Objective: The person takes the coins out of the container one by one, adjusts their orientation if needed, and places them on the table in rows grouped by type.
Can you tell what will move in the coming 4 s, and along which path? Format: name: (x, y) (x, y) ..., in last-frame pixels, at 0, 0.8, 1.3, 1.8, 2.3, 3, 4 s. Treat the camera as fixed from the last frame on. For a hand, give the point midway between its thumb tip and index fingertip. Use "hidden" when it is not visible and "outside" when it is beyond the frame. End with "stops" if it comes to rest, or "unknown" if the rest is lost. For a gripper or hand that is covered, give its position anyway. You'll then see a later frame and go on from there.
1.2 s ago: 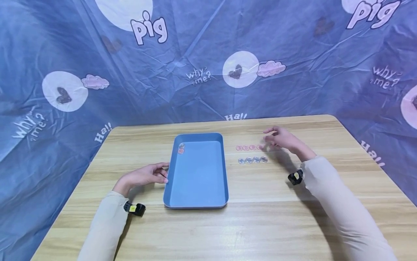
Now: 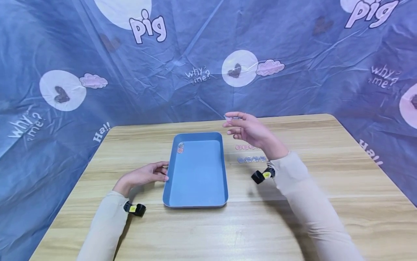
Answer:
right hand: (231, 118) (189, 134) (185, 144) (182, 151) (183, 153) (185, 154) (181, 150)

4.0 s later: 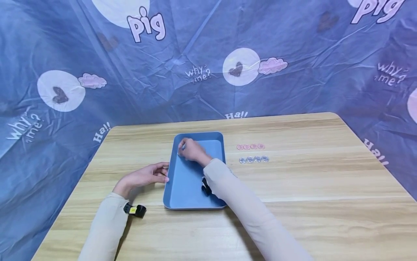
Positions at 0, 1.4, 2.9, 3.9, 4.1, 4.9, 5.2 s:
pink coin: hidden (190, 135) (256, 134) (268, 144) stops
right hand: (181, 151) (193, 133) (262, 134) (274, 144) (273, 144) (274, 142) (277, 134)

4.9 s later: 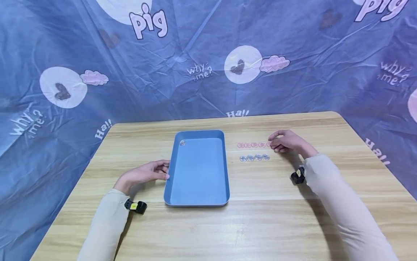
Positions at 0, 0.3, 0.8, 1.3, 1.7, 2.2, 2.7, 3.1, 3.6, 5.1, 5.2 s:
right hand: (275, 141) (278, 133) (274, 119) (250, 112) (225, 114) (201, 121) (187, 133) (187, 139) (185, 143) (185, 148) (185, 148)

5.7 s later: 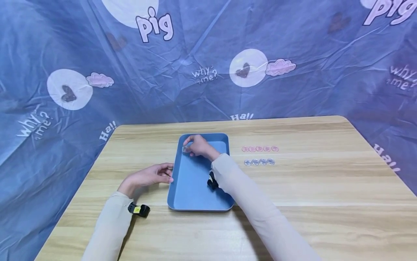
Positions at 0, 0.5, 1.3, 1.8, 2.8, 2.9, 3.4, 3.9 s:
blue-gray coin: (185, 149) (181, 139) (200, 133) (230, 136) (277, 151) (279, 154) (281, 158) (280, 160)
right hand: (187, 148) (183, 137) (203, 132) (235, 135) (282, 151) (284, 153) (287, 159) (285, 161)

